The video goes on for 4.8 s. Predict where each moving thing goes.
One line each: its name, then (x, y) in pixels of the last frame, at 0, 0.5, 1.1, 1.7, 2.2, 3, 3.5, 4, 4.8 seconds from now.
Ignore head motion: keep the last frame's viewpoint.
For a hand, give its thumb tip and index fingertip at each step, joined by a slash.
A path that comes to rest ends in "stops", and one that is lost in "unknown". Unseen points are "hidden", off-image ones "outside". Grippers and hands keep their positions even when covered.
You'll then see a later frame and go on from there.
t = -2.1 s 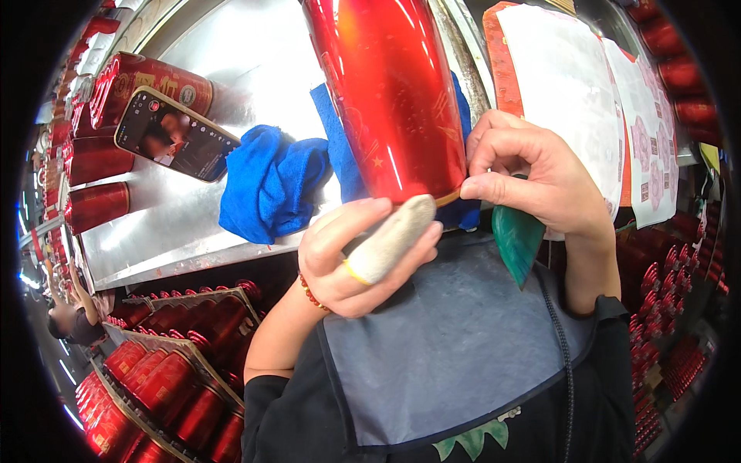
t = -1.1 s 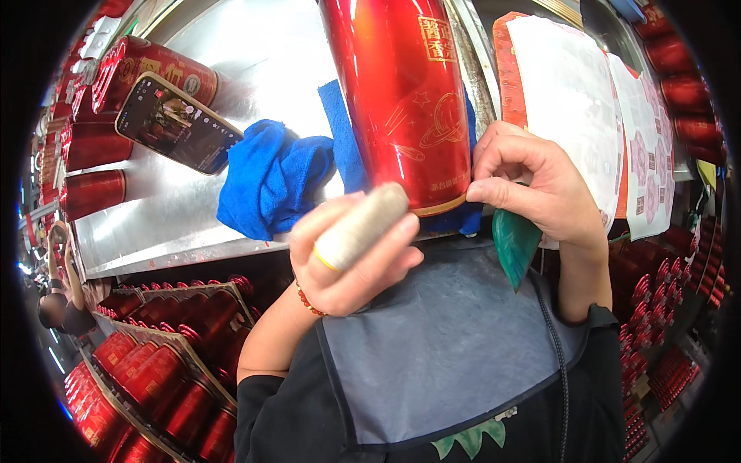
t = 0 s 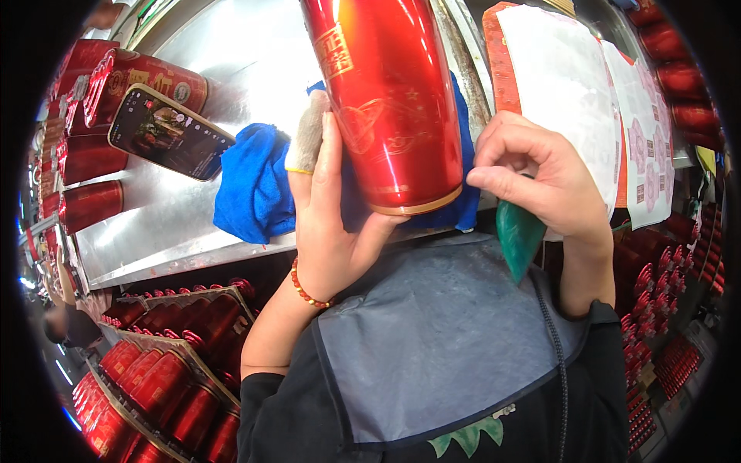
red bottle with gold lettering: (386, 93) (380, 96) (377, 95) (375, 84) (377, 77) stops
green plastic squeegee: (519, 236) (504, 242) (501, 240) (501, 241) (484, 70) (481, 69) (490, 65) (470, 65) (479, 68)
thin gold trim strip: (419, 208) (427, 204) (423, 204) (428, 201) (423, 196) (430, 192) stops
left hand: (402, 202)/(332, 111) (404, 206)/(331, 111) (403, 208)/(326, 111) (395, 238)/(422, 231) (370, 244)/(390, 230) (380, 244)/(399, 226) (387, 247)/(399, 225) (384, 246)/(398, 223) (394, 248)/(401, 220)
right hand: (472, 186)/(480, 180) (453, 194)/(443, 118) (450, 195)/(440, 117) (448, 196)/(437, 117) (403, 41)/(377, 38) (354, 52)/(387, 28) (381, 43)/(388, 40) (378, 50)/(371, 39) (379, 42)/(375, 29)

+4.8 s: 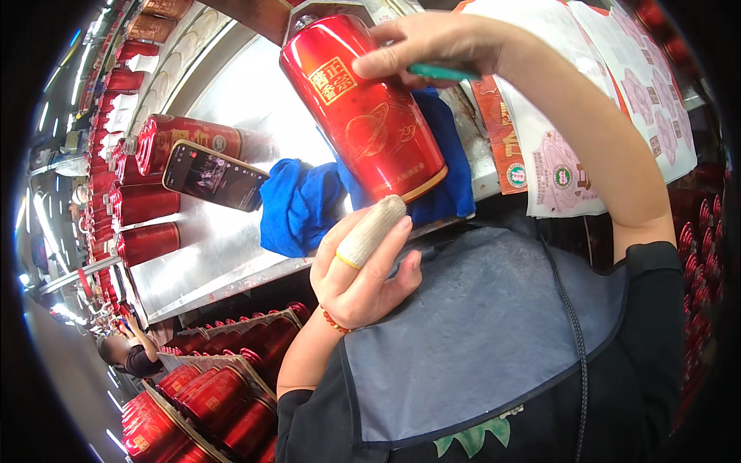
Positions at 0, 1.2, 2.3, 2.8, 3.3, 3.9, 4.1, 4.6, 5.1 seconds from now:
green plastic squeegee: (442, 72) (429, 106) stops
left hand: (407, 244)/(404, 217) (403, 197)/(318, 133) (406, 192)/(309, 122) (407, 191)/(310, 119) (413, 189)/(311, 117) (413, 187)/(310, 119) (416, 189)/(310, 120) (413, 196)/(310, 120) (409, 193)/(310, 118)
right hand: (342, 81)/(357, 65) (312, 112)/(321, 43) (314, 141)/(310, 43) (309, 145)/(325, 45) (311, 150)/(314, 35) (315, 145)/(316, 39) (317, 132)/(320, 42) (313, 129)/(318, 40) (315, 140)/(313, 37)

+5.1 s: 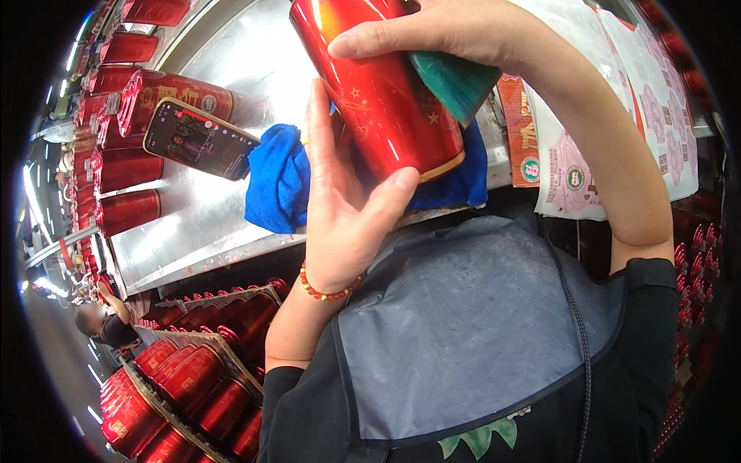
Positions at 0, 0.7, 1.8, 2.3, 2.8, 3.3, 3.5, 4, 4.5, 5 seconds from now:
red bottle with gold lettering: (376, 81) (375, 81) (397, 78) (391, 85) (380, 80) (375, 75) (374, 76) (372, 78) (365, 74) (387, 82)
green plastic squeegee: (455, 84) (455, 85) (461, 81) (460, 79) (480, 44) (472, 45) (456, 71) (473, 45) (442, 84) (482, 56)
thin gold trim strip: (440, 170) (443, 169) (437, 175) (437, 174) (440, 172) (437, 170) (438, 169) (439, 169) (433, 174) (429, 180)
left hand: (420, 173)/(315, 80) (421, 173)/(313, 79) (393, 212)/(416, 195) (399, 216)/(420, 202) (394, 211)/(414, 200) (391, 212)/(411, 201) (396, 214)/(415, 201) (402, 211)/(420, 197) (439, 188)/(469, 160) (400, 198)/(381, 180)
right hand: (328, 96)/outside (326, 90)/outside (319, 87)/(350, 4) (321, 82)/outside (385, 26)/(370, 45) (372, 36)/(381, 34) (335, 57)/(358, 35) (374, 20)/(381, 42) (327, 65)/(378, 21) (387, 30)/(383, 31)

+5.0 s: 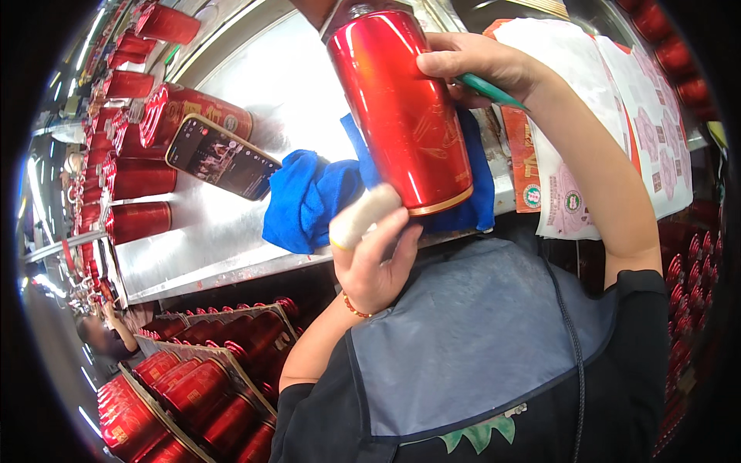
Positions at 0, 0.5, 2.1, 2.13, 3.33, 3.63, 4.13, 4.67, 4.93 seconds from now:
red bottle with gold lettering: (399, 111) (408, 104) (347, 138) (350, 142) (703, 120) hidden hidden hidden hidden
green plastic squeegee: (490, 90) (478, 114) (445, 70) (455, 74) hidden hidden hidden hidden hidden
thin gold trim strip: (441, 206) (466, 193) (352, 235) (351, 245) hidden hidden hidden hidden hidden
left hand: (413, 222)/(398, 205) (433, 230)/(457, 223) (333, 239)/(303, 150) (325, 241)/(301, 153) (417, 218)/(412, 154) (422, 217)/(418, 155) (381, 238)/(375, 175) (351, 236)/(349, 183) (360, 217)/(358, 172)
right hand: (409, 67)/(398, 63) (376, 95)/(389, 51) (377, 17)/(391, 50) (381, 22)/(396, 54) unknown

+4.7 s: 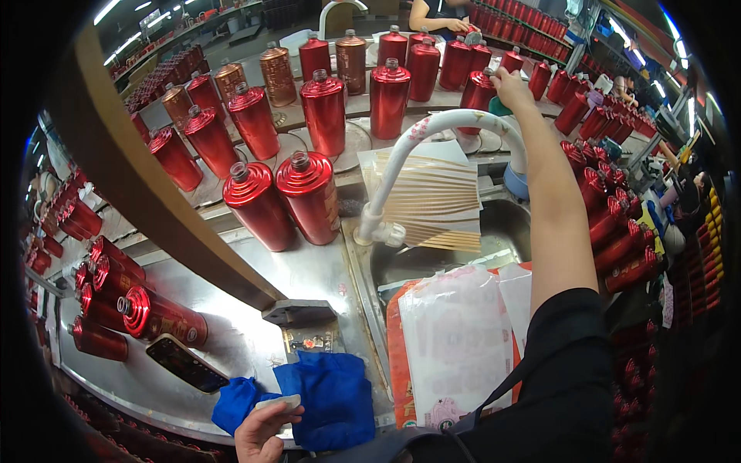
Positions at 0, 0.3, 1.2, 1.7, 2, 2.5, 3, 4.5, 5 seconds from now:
green plastic squeegee: (500, 106) (505, 113) (546, 99) (656, 338) (415, 384) (339, 390) (347, 387) (387, 387) (377, 411)
plain red bottle: (476, 100) (488, 94) (534, 108) (537, 358) (363, 445) (311, 388) (310, 389) (321, 382) (324, 387)
left hand: (280, 443)/(279, 408) (286, 430)/(287, 400) (277, 425)/(276, 389) (400, 449)/(415, 332) (327, 419)/(408, 377) (261, 355)/(292, 326) (261, 363)/(285, 338) (285, 371)/(270, 328) (302, 378)/(274, 326)
right hand: (488, 76)/(495, 72) (495, 87)/(501, 71) (543, 74)/(553, 84) (629, 291)/(609, 276) (344, 383)/(348, 350) (290, 379)/(327, 302) (291, 379)/(300, 316) (329, 368)/(325, 323) (323, 376)/(331, 328)

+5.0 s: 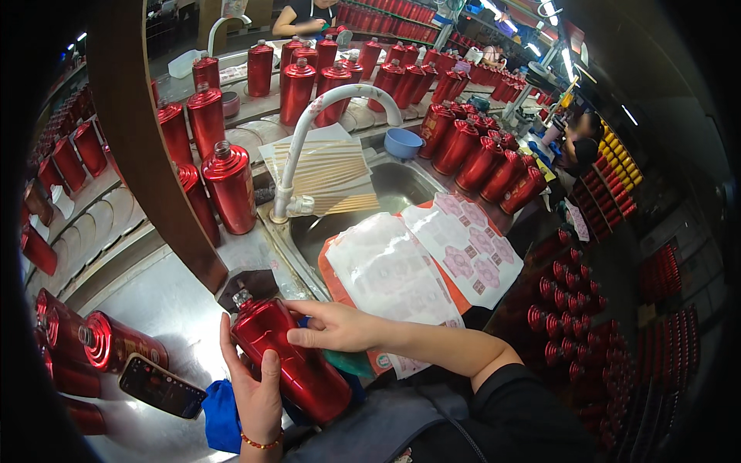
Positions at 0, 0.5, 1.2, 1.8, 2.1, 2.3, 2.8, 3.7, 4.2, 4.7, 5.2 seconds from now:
green plastic squeegee: (347, 361) (360, 351) (419, 297) (468, 350) (477, 351) (477, 350) (477, 349) (473, 348) (474, 348) (490, 346) (410, 185)
plain red bottle: (291, 360) (296, 356) (281, 347) (279, 345) (278, 344) (277, 345) (277, 343) (282, 343) (282, 344) (281, 343) (280, 351)
pink decal with gold characters: (418, 340) (418, 340) (418, 340) (422, 342) (426, 339) (426, 340) (431, 337) (434, 334) (438, 331) (436, 329) (376, 193)
left hand: (269, 349)/(225, 315) (287, 350)/(229, 314) (259, 345)/(234, 313) unknown
right hand: (287, 341)/(274, 304) (300, 336)/(284, 304) (377, 278)/(370, 271) (448, 322)/(446, 319) (460, 319)/(461, 319) (457, 319)/(460, 318) (461, 317)/(462, 317) (461, 317)/(469, 312) (464, 314)/(466, 311) (469, 300)/(463, 294) (390, 176)/(386, 175)

